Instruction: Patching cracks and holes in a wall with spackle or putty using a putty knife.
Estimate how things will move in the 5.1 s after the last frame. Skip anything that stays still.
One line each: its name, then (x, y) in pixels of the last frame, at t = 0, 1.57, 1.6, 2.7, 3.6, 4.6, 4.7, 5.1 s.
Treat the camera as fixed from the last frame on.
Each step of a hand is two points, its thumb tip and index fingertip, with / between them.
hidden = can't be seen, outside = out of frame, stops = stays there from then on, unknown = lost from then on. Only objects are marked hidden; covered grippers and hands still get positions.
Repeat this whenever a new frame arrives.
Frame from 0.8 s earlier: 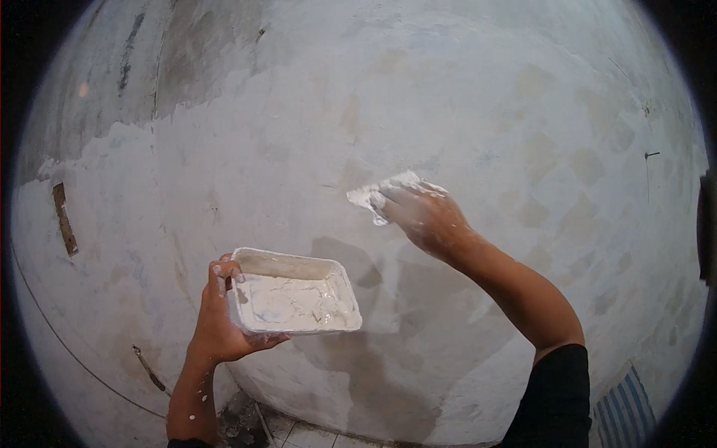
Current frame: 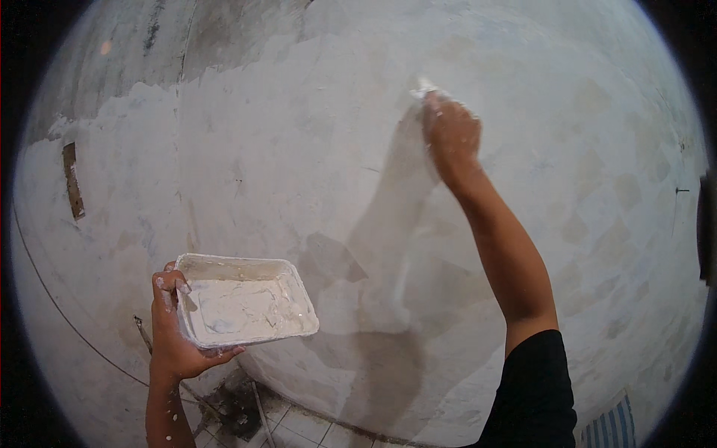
white rectangular plastic tub of putty: (244, 299) (264, 279) (265, 278) (262, 276) (265, 274) (259, 271) stops
putty-covered putty knife: (432, 93) (513, 194) (515, 195) (522, 138) (546, 104) (463, 127) (526, 107) (426, 143)
left hand: (239, 345)/(181, 276) (252, 323)/(210, 245) (253, 323)/(211, 245) (250, 315)/(210, 246) (242, 315)/(211, 243) (246, 305)/(215, 236) (242, 308)/(217, 235) (238, 306)/(212, 237)
right hand: (430, 105)/(431, 103) (537, 202)/(514, 186) (541, 208)/(516, 190) (554, 160)/(533, 141) (549, 137)/(550, 122) (480, 173)/(477, 165) (535, 136)/(535, 114) (432, 179)/(428, 157)

